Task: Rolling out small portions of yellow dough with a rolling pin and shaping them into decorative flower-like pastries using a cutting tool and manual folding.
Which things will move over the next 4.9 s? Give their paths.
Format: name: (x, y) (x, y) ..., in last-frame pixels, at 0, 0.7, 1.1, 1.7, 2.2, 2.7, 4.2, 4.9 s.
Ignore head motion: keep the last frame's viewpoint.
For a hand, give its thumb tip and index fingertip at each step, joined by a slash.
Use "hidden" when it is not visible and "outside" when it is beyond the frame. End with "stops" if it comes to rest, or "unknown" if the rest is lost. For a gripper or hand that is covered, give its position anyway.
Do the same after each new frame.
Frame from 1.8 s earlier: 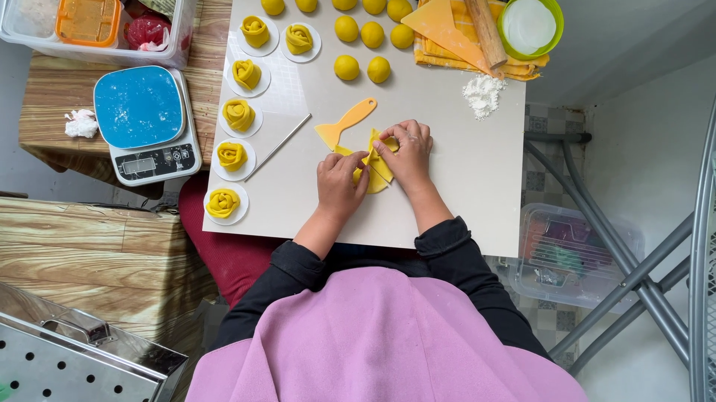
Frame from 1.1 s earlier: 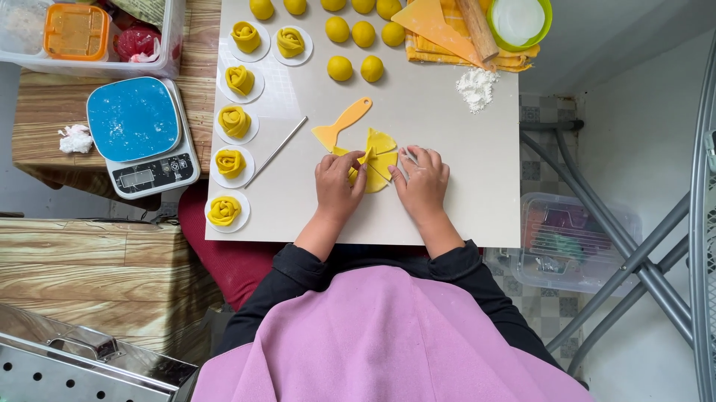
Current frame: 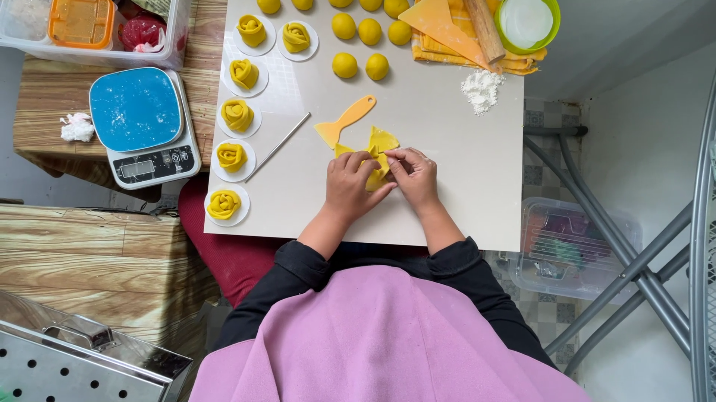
left hand: (389, 183)/(376, 167) (377, 169)/(374, 168) stops
right hand: (391, 157)/(387, 153) (383, 165)/(376, 153) (383, 162)/(382, 162) (382, 166)/(386, 158) (383, 171)/(381, 147) (385, 158)/(386, 160) stops

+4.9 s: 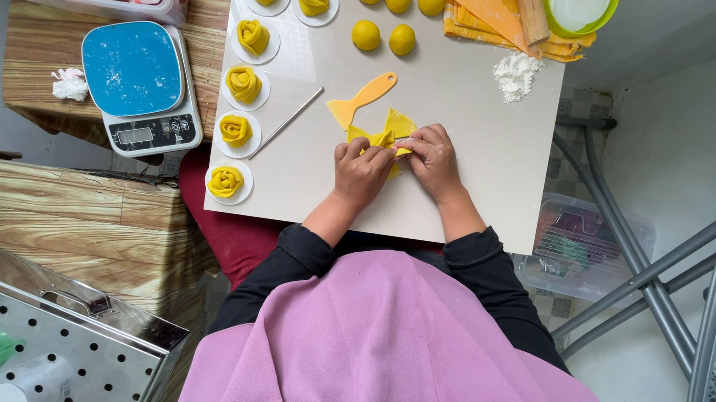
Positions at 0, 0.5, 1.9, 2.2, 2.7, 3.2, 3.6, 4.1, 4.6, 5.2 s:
right hand: (397, 149)/(398, 147) (397, 153)/(398, 148) (398, 159)/(398, 139) (397, 151)/(401, 148) (397, 150)/(402, 150) (398, 150)/(401, 149) (399, 150)/(401, 148) (398, 152)/(400, 148) (397, 158)/(397, 140) (389, 162)/(395, 146)

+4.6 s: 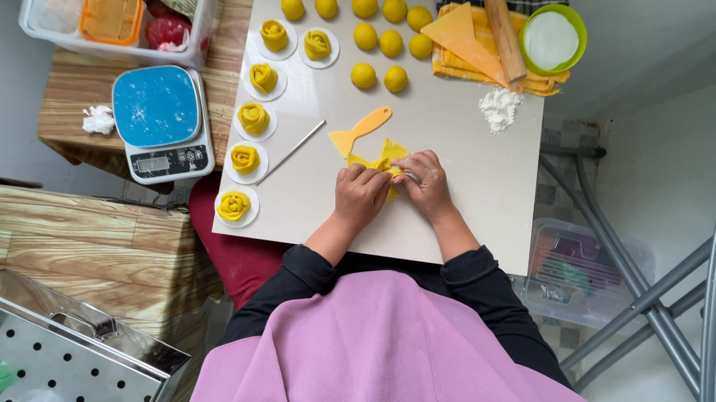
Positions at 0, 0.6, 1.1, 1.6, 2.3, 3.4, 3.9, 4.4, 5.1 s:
left hand: (390, 180)/(387, 178) (380, 182)/(380, 179) (371, 180)/(370, 177) (366, 171)/(367, 168) (373, 168)/(372, 166) (378, 179)/(376, 172) (379, 181)/(376, 168) (379, 180)/(378, 163) (380, 181)/(382, 169)
right hand: (392, 181)/(392, 165) (385, 185)/(390, 171) (385, 182)/(388, 178) (383, 179)/(387, 176) (388, 173)/(389, 167) (388, 176)/(388, 172) (387, 175)/(387, 170) (389, 173)/(390, 169) (397, 167)/(395, 164)

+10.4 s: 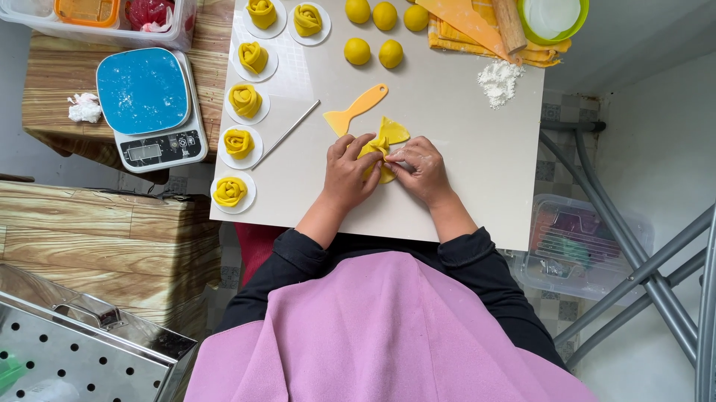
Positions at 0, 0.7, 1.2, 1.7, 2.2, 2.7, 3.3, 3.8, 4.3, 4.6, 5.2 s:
left hand: (379, 163)/(380, 158) (382, 161)/(377, 157) (384, 163)/(377, 159) (381, 161)/(373, 161) (379, 159)/(370, 161) (381, 160)/(373, 162) (377, 161)/(368, 158) (377, 160)/(371, 147) stops
right hand: (386, 162)/(386, 160) (388, 158)/(389, 156) (387, 151)/(393, 149) (387, 151)/(393, 152) (386, 151)/(392, 153) (386, 150)/(393, 152) (387, 149)/(392, 152) (394, 147)/(387, 146) (399, 146)/(386, 144) (402, 145)/(387, 141) (398, 145)/(390, 137)

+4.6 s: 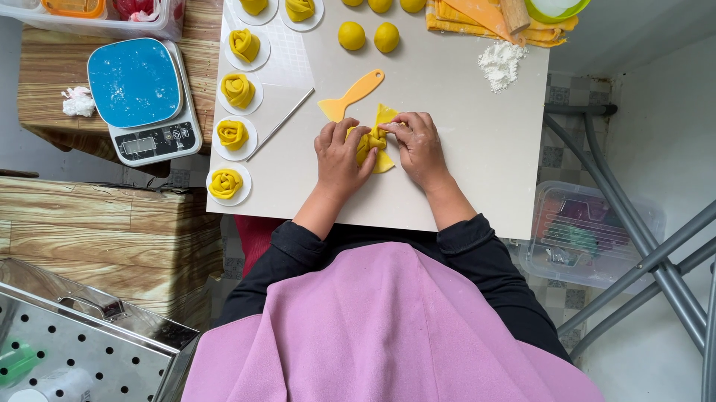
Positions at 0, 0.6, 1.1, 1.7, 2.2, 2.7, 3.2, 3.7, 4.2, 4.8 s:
left hand: (374, 150)/(367, 133) (374, 152)/(369, 131) (377, 150)/(368, 129) (359, 146)/(356, 125) stops
right hand: (398, 132)/(382, 129) (394, 133)/(385, 125) (391, 135)/(386, 126) (387, 137)/(376, 122) (381, 142)/(377, 119) (378, 139)/(372, 113) (381, 137)/(376, 121) (381, 139)/(376, 115) (379, 138)/(379, 109) (377, 132)/(380, 104)

